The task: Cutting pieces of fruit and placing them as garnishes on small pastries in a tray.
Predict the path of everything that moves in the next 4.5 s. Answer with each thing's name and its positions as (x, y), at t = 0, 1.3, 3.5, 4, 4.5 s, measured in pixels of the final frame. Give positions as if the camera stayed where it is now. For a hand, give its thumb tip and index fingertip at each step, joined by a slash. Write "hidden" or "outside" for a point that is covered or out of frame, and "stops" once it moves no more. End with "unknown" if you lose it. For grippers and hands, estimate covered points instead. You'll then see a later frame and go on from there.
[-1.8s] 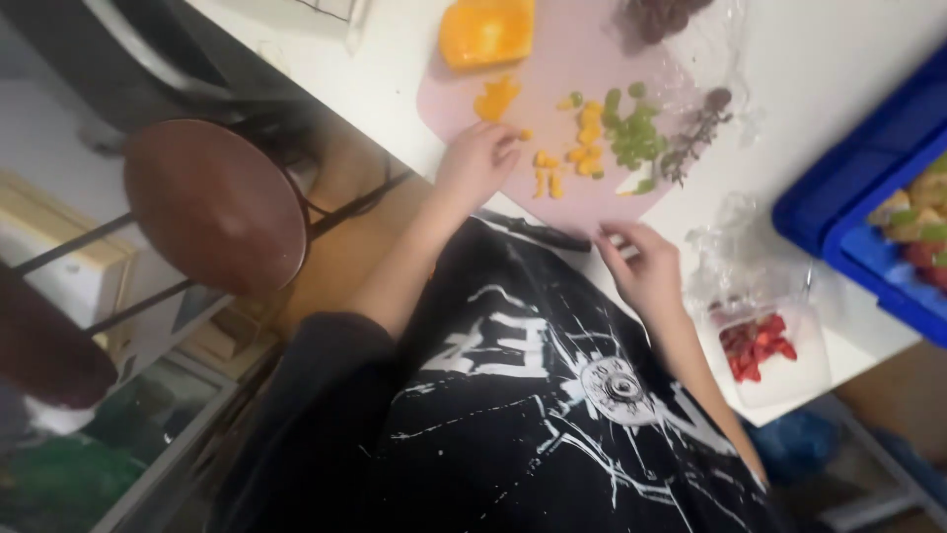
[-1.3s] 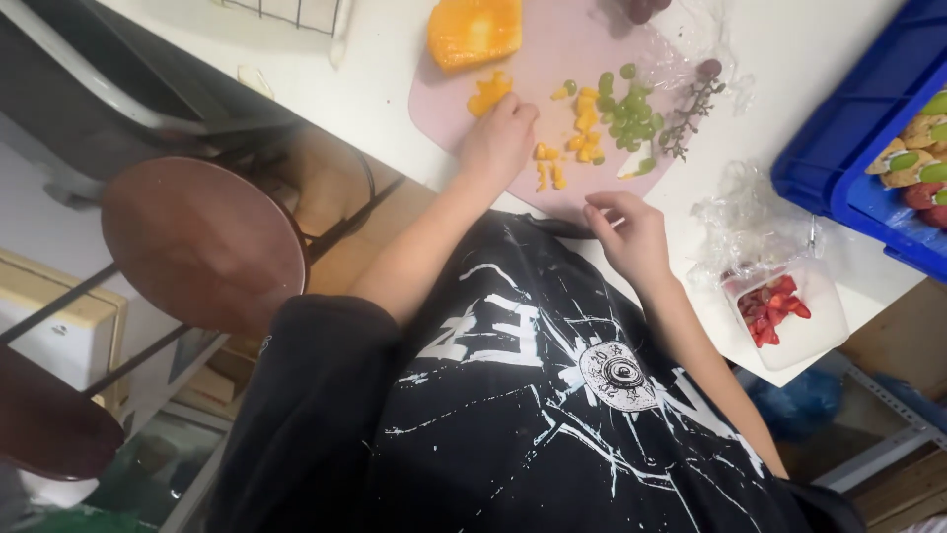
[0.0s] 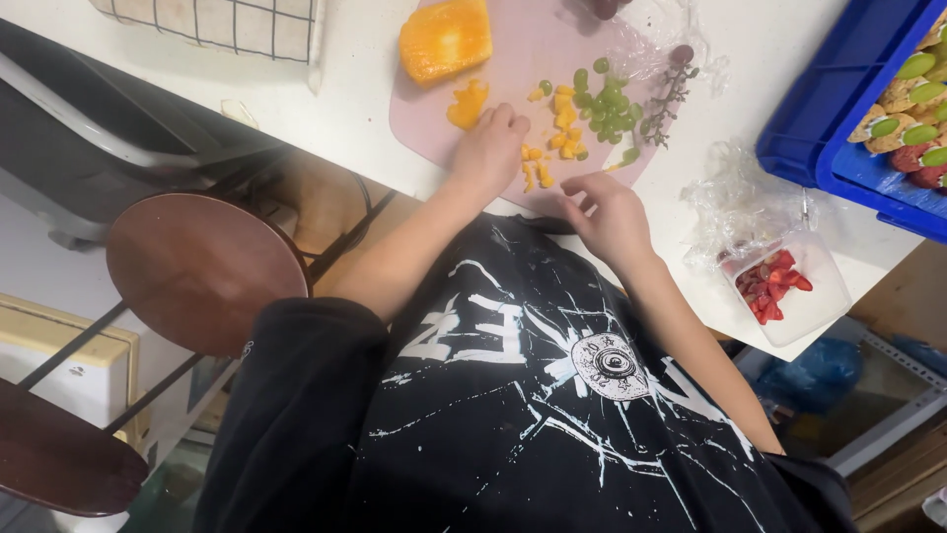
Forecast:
left hand: (512, 145)/(521, 134) (578, 147)/(584, 119) (780, 126)/(784, 122) (788, 120)/(794, 114) (775, 119)/(781, 113)
right hand: (563, 205)/(567, 192) (594, 223)/(607, 197) unknown

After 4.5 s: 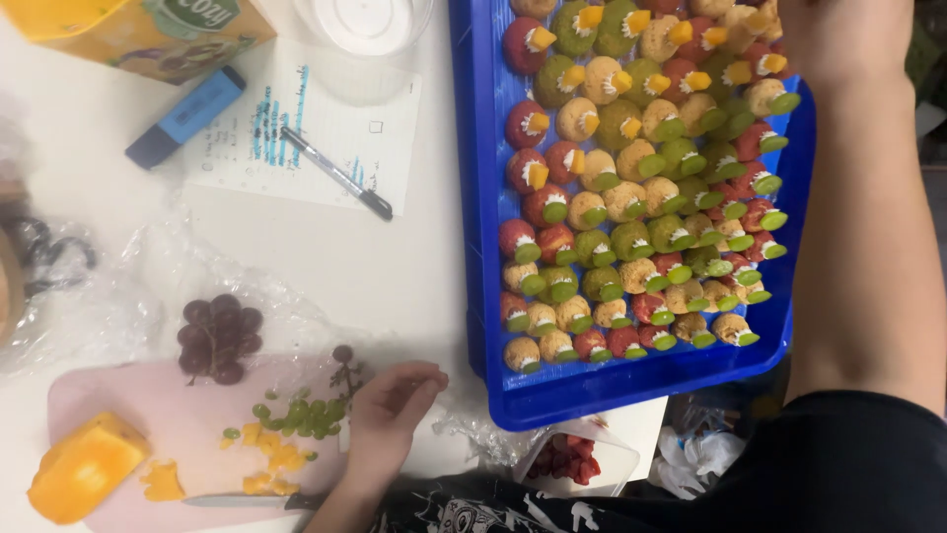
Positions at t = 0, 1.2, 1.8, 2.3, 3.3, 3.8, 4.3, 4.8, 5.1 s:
left hand: (432, 386)/(436, 372) (237, 417)/(239, 401) (246, 434)/(247, 418) (249, 413)/(248, 397) (274, 409)/(268, 399) (240, 422)/(224, 411) (280, 395)/(266, 382) (285, 392)/(275, 379) (272, 387)/(265, 375)
right hand: (808, 1)/(811, 8) (347, 486)/(343, 470) (337, 482)/(332, 466) (347, 476)/(344, 458) (344, 476)/(341, 458) (345, 472)/(341, 453) (339, 452)/(336, 436) (360, 442)/(358, 428) (358, 424)/(348, 408)

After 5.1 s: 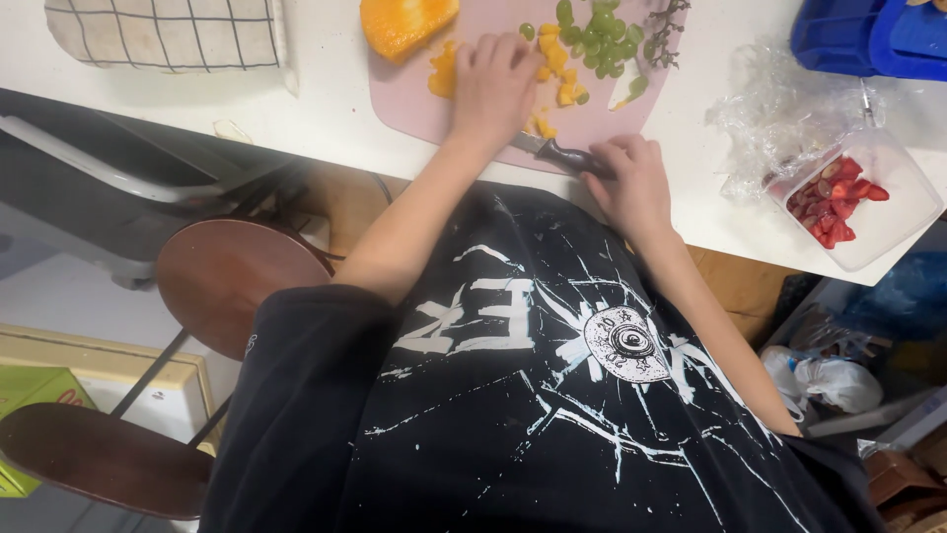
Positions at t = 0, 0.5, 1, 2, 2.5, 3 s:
black-handled knife: (545, 150) (559, 156) (598, 131) (578, 166) (601, 161) (607, 132)
thin ragged mango slice: (442, 71) (442, 71) (460, 63) (430, 32) (518, 107) hidden
left hand: (534, 89)/(539, 67) (451, 97)/(445, 77) (465, 88)/(455, 54) (427, 48)/(421, 30) (503, 124)/(500, 93) outside
right hand: (590, 177)/(594, 152) (596, 193)/(596, 176) (620, 181)/(623, 176) (605, 210)/(604, 204) (623, 206)/(619, 205) (628, 186)/(625, 183)

